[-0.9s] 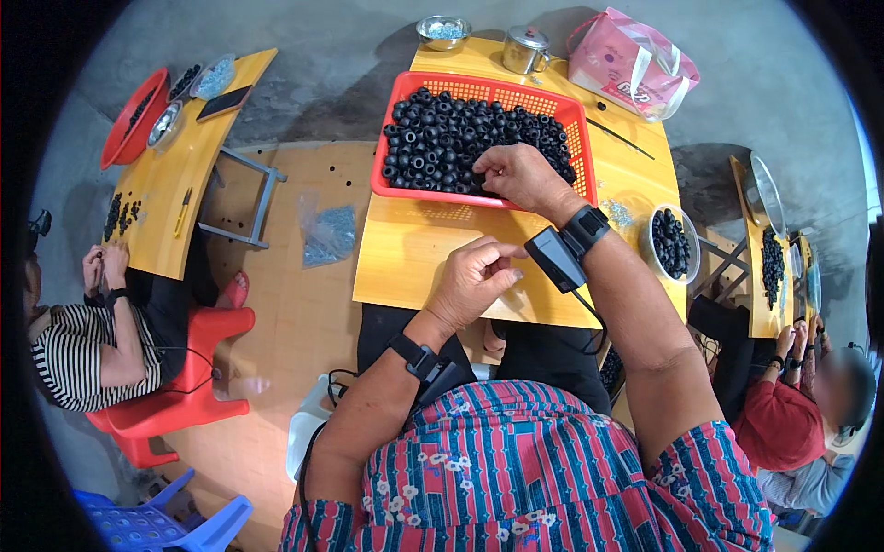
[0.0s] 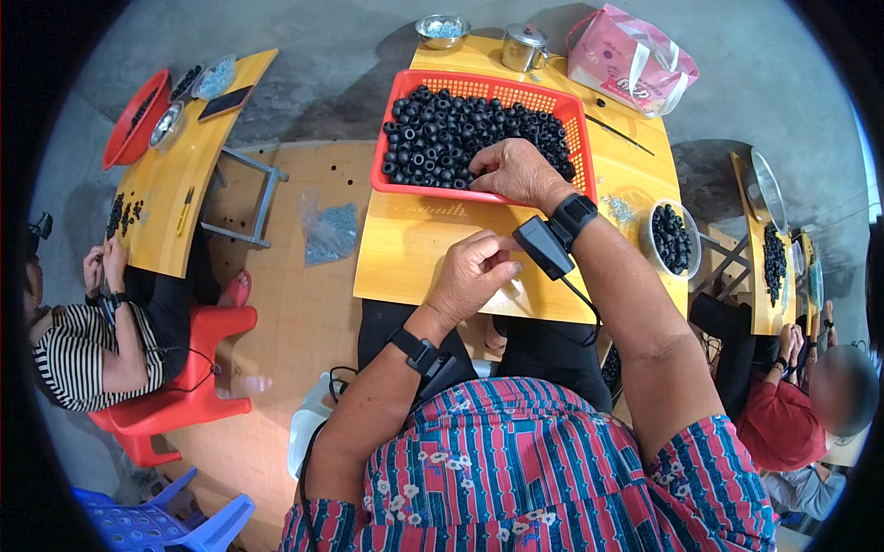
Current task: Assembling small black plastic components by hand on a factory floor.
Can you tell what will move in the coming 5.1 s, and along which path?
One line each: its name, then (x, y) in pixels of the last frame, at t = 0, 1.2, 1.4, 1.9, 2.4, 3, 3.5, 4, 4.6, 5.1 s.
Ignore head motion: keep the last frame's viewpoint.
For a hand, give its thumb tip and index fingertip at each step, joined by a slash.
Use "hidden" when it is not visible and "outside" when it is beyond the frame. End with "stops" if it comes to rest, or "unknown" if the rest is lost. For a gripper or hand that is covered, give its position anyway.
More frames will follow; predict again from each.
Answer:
tiny translucent insert: hidden hidden hidden hidden (598, 238) (597, 237) (599, 238) (595, 242) (590, 256) (590, 256)
left hand: (517, 267)/(520, 250) (491, 243)/(502, 239) (493, 245)/(503, 239) (493, 246)/(497, 242) stops
right hand: (476, 188)/(476, 174) (515, 254)/(509, 230) (512, 260)/(502, 236) (607, 240)/(607, 234) (609, 239)/(606, 235) (604, 244)/(604, 242) (607, 243)/(605, 242) (600, 247)/(600, 246) (604, 243)/(599, 240) (598, 259)/(598, 252)

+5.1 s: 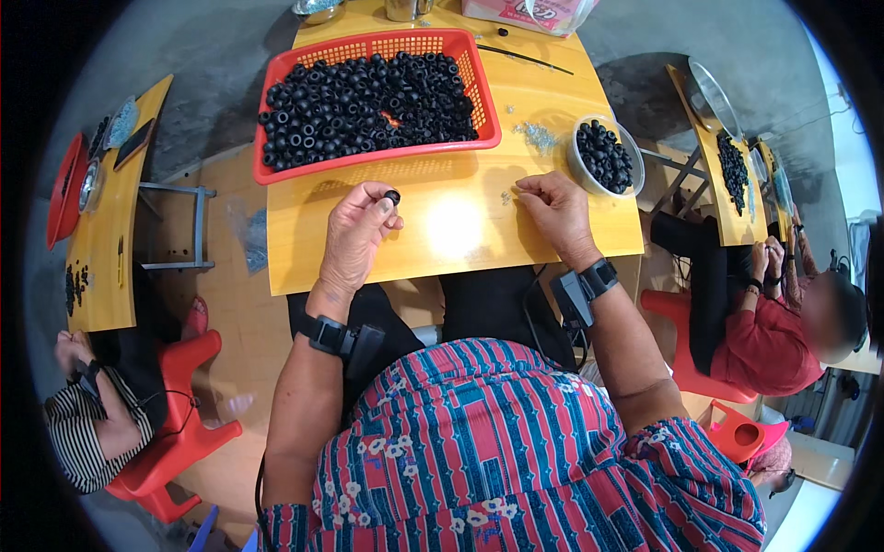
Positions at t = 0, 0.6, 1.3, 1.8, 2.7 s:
tiny translucent insert: (506, 197) (506, 194) (532, 172) hidden hidden
right hand: (525, 194)/(524, 187) (515, 195)/(517, 190) (534, 185)/(527, 180) (544, 173)/(529, 164) (496, 182)/(486, 170)

